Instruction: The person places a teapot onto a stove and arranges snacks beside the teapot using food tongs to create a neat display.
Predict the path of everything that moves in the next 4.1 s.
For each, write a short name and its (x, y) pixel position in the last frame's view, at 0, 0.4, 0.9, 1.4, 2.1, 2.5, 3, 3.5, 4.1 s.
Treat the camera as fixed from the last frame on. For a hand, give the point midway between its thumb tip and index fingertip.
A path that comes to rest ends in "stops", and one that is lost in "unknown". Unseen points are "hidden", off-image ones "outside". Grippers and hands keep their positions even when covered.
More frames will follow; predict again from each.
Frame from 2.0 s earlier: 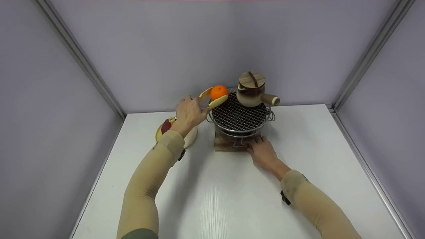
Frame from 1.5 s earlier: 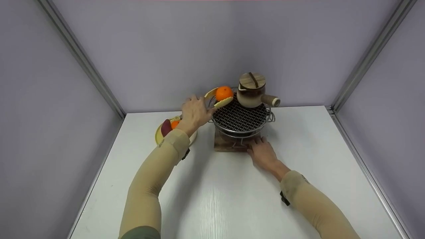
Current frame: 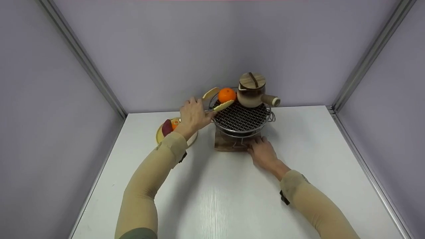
yellow-tipped food tongs: (208, 106) (204, 106) (195, 107) (188, 109) (181, 114) (177, 119) (173, 128) (170, 131) (170, 132)
left hand: (207, 109) (203, 109) (195, 109) (188, 110) (181, 115) (177, 122) (174, 130) (170, 133) (169, 135)

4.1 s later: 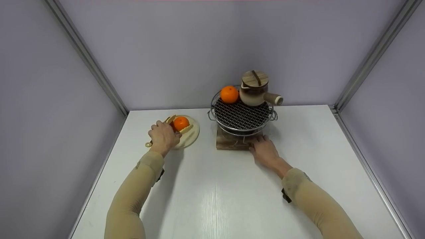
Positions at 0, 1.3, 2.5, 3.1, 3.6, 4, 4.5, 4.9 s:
yellow-tipped food tongs: (172, 129) (174, 129) (174, 128) (177, 124) (178, 120) (180, 116) (187, 115) (194, 113)
orange tangerine: (181, 123) (182, 123) (186, 120) (190, 116) (193, 111) (197, 107) (205, 106) (212, 106)
left hand: (171, 133) (172, 132) (173, 131) (176, 128) (178, 124) (181, 120) (188, 118) (195, 116)

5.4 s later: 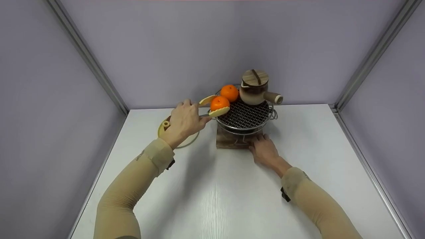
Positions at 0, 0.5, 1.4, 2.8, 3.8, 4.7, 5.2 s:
yellow-tipped food tongs: (201, 112) (204, 112) (205, 112) (188, 112) (172, 118) (162, 124) (161, 127)
left hand: (202, 115) (204, 115) (206, 116) (189, 113) (175, 121) (162, 127) (163, 130)

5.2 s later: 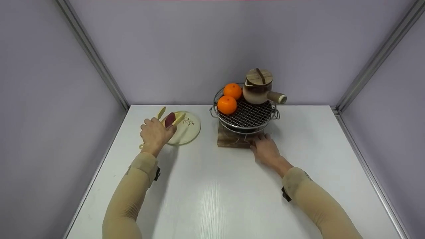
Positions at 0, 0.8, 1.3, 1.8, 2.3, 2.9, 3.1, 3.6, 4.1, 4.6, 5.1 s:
yellow-tipped food tongs: (163, 123) (164, 129) (165, 131) (165, 131) (164, 131) (162, 129) (161, 128) (162, 123) (167, 118) (175, 117) (184, 116)
purple sweet potato: (170, 120) (170, 120) (170, 120) (170, 121) (170, 121) (170, 118) (169, 117) (172, 112) (179, 105) (190, 103) (200, 103)
left hand: (164, 127) (163, 130) (164, 132) (164, 134) (162, 134) (161, 132) (160, 130) (162, 126) (167, 121) (176, 120) (185, 120)

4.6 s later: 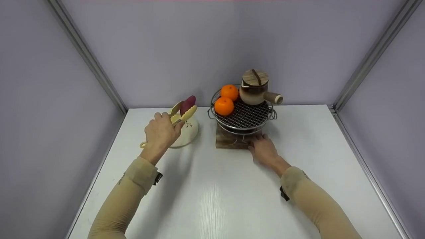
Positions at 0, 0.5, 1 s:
yellow-tipped food tongs: (173, 119) (181, 118) (192, 119)
purple sweet potato: (187, 106) (197, 105) (211, 105)
left hand: (174, 122) (182, 122) (193, 122)

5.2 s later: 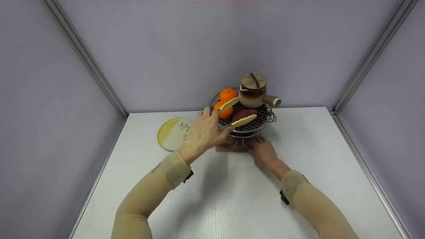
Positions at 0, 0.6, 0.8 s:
yellow-tipped food tongs: (222, 120) (205, 119) (199, 118)
left hand: (224, 121) (208, 118) (203, 118)

